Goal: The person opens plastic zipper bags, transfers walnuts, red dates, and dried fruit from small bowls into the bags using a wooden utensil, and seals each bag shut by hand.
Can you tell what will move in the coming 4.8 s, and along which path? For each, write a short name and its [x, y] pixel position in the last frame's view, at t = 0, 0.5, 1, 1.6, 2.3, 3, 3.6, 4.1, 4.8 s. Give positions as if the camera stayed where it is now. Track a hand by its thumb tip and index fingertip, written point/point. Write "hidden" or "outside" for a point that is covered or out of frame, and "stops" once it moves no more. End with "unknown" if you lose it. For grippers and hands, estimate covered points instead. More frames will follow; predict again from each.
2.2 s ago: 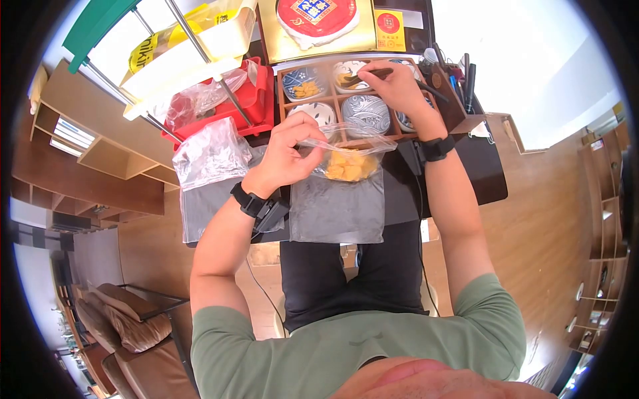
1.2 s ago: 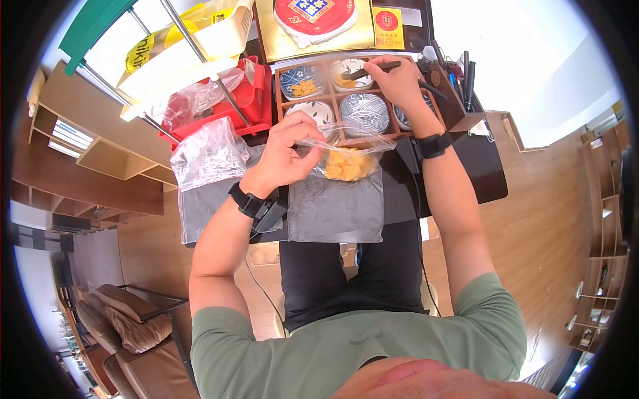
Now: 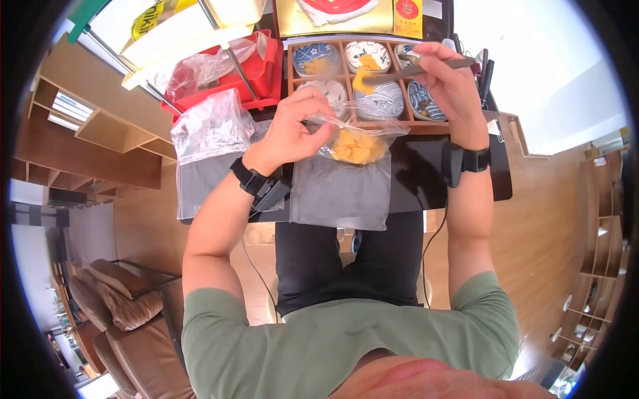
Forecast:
dark wooden tongs: [416, 71] [418, 49] [385, 55] [382, 59] [384, 57] [387, 54] [385, 49] [381, 48] [381, 42]
yellow dried fruit slice: [362, 83] [352, 134] hidden hidden hidden hidden hidden hidden hidden
right hand: [421, 58]/[412, 47] [421, 45]/[414, 47] [382, 48]/[385, 47] [379, 53]/[383, 51] [377, 57]/[378, 53] [384, 47]/[388, 45] [387, 37]/[394, 39] [386, 38]/[391, 40] [380, 33]/[386, 34]

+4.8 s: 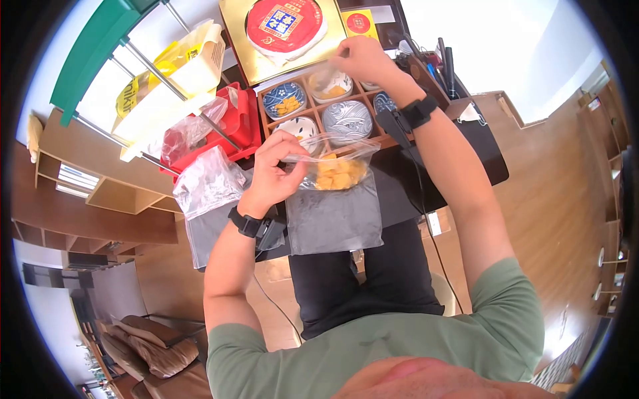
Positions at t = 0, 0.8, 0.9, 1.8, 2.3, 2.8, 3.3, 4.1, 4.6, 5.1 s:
dark wooden tongs: [334, 68] [320, 58] [319, 58] [325, 62] [330, 67] [323, 69] [311, 68] [328, 71] [319, 72] [320, 67]
right hand: [329, 60]/[337, 59] [310, 51]/[318, 43] [309, 49]/[318, 42] [317, 52]/[322, 47] [329, 56]/[333, 52] [320, 54]/[325, 52] [298, 62]/[305, 57] [324, 55]/[329, 53] [310, 57]/[317, 52] [312, 54]/[321, 49]

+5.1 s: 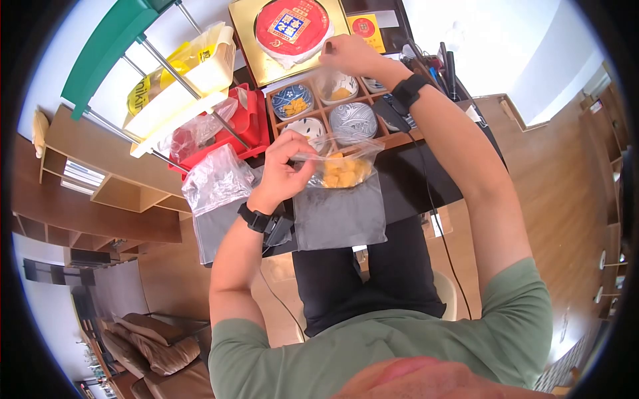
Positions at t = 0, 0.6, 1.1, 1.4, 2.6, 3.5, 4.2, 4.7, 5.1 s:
dark wooden tongs: [327, 70] [331, 76] [327, 77] [333, 74] [328, 75] [334, 73] [343, 73] [350, 65] [343, 66]
right hand: [320, 57]/[328, 53] [324, 66]/[329, 63] [318, 65]/[325, 60] [326, 63]/[332, 59] [320, 61]/[326, 55] [328, 59]/[335, 54] [342, 63]/[346, 61] [350, 61]/[354, 58] [345, 58]/[352, 56]

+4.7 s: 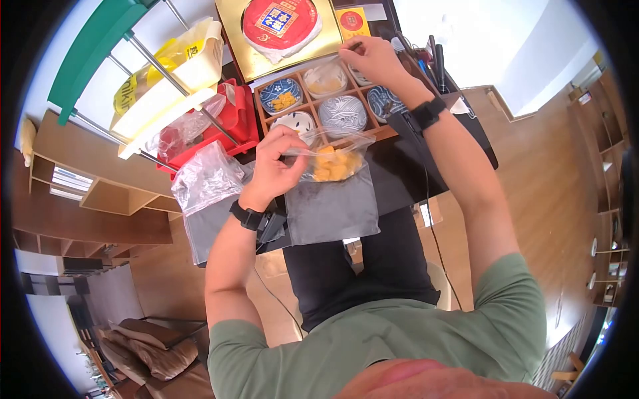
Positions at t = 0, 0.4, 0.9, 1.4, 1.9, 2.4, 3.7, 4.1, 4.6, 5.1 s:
dark wooden tongs: [339, 58] [332, 59] [339, 63] [333, 70] [342, 70] [344, 75] [356, 73] [369, 92] [369, 128] [374, 124]
yellow dried fruit slice: [324, 87] [324, 87] [324, 87] [313, 84] hidden hidden [322, 80] [333, 100] [336, 140] [336, 152]
right hand: [340, 54]/[343, 51] [334, 51]/[341, 50] [333, 50]/[344, 51] [335, 55]/[343, 54] [349, 60]/[349, 62] [353, 69]/[355, 71] [366, 71]/[366, 75] [385, 84]/[382, 89] [389, 119]/[383, 122] [402, 129]/[391, 121]

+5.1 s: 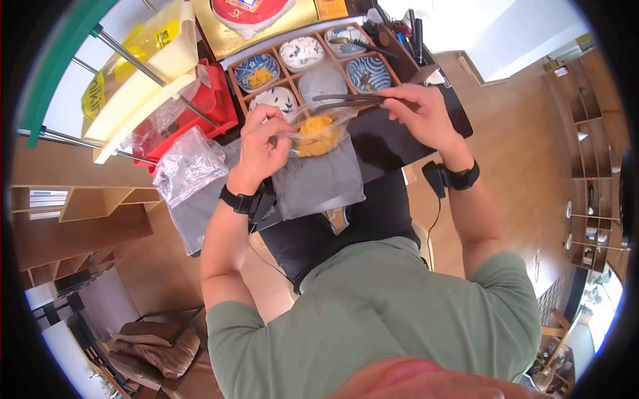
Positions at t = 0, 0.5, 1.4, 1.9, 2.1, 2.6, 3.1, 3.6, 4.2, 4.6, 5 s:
clear zipper bag with yellow dried fruit: [316, 160] [319, 161] [317, 143] [322, 130] [324, 122] [317, 116] [322, 110] [327, 106] [344, 115] stops
dark wooden tongs: [359, 100] [363, 93] [369, 70] [364, 64] [374, 40] [390, 23] [401, 15] [404, 14] [384, 32] [371, 37] [363, 33]
left hand: [281, 135]/[288, 129] [290, 125]/[295, 120] [274, 121]/[281, 117] [267, 118]/[270, 105] [266, 105]/[261, 83] [251, 89]/[244, 76] [250, 96]/[244, 84] [251, 91]/[247, 75] [350, 69]/[344, 63] [348, 71]/[343, 64] [337, 69]/[331, 66]
right hand: [387, 105]/[376, 96] [392, 111]/[374, 100] [365, 93]/[365, 88] [357, 90]/[357, 92] [357, 69]/[359, 70] [365, 50]/[365, 50] [376, 50]/[375, 51] [375, 48]/[377, 48] [365, 64]/[365, 59] [356, 65]/[354, 62] [353, 64]/[349, 60]

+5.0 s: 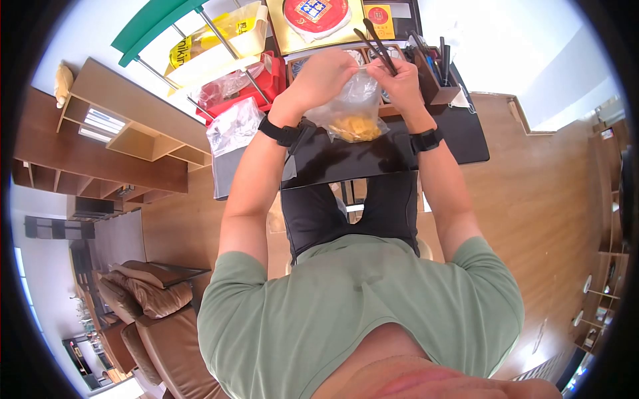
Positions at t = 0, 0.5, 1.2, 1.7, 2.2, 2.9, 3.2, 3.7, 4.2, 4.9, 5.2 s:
clear zipper bag with yellow dried fruit: [354, 106] [353, 101] [360, 97] [351, 96] [355, 96] [361, 96] [363, 97] [364, 92] [363, 110] [370, 129] [384, 136]
dark wooden tongs: [379, 48] [389, 47] [402, 44] [415, 42] [424, 39] [423, 41] [420, 43] [435, 40] [437, 59] [403, 86] [402, 98]
left hand: [354, 70]/[351, 68] [340, 69]/[337, 65] [335, 63]/[333, 60] [318, 63]/[318, 61] [317, 69]/[316, 66] [346, 64]/[343, 61] [357, 64]/[354, 62] [324, 64]/[318, 66] [339, 105]/[341, 90] [330, 147]/[332, 146] [373, 139]/[372, 108]
right hand: [369, 69]/[368, 67] [373, 67]/[372, 64] [384, 61]/[385, 61] [391, 60]/[393, 60] [396, 57]/[396, 59] [399, 60]/[400, 59] [396, 61]/[397, 62] [407, 57]/[407, 58] [410, 84]/[407, 73] [394, 110]/[394, 107] [396, 122]/[401, 121]

